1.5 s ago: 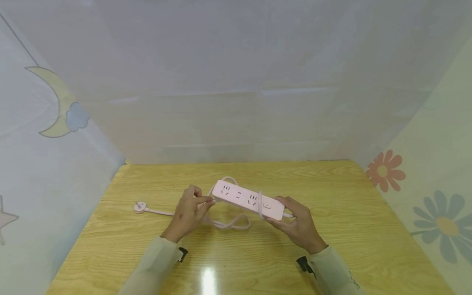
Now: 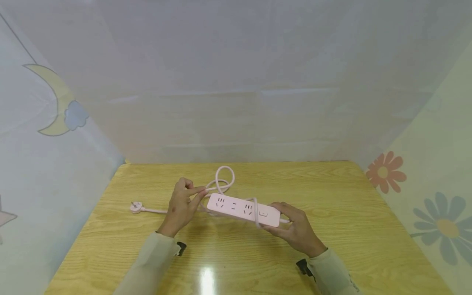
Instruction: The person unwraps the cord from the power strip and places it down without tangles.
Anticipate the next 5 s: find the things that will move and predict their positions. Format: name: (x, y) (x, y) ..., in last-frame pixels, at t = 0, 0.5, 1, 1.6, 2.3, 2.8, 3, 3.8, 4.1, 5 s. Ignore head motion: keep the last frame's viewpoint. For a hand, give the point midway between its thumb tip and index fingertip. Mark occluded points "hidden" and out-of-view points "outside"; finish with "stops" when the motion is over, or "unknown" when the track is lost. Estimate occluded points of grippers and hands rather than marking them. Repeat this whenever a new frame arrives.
pink power strip with cord: (243, 210) (243, 210) (244, 212) (246, 210) (250, 203) (251, 202) (251, 201) (254, 195) stops
left hand: (211, 193) (210, 191) (209, 192) (208, 197) (213, 213) (215, 222) (215, 224) (216, 227) (215, 228) (217, 222)
right hand: (269, 220) (269, 221) (269, 222) (271, 219) (274, 214) (275, 213) (275, 213) (278, 209) stops

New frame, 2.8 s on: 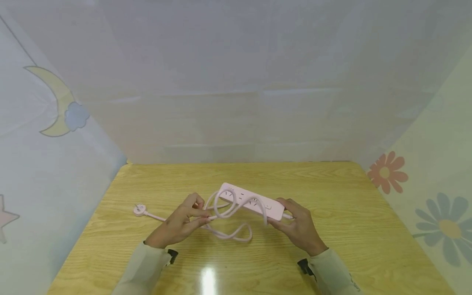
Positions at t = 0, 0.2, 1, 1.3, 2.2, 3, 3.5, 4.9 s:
pink power strip with cord: (251, 202) (251, 201) (255, 195) (255, 194) (255, 194) (255, 194) (261, 190) (272, 195)
right hand: (275, 213) (275, 212) (278, 209) (279, 208) (280, 208) (280, 209) (283, 206) (286, 205)

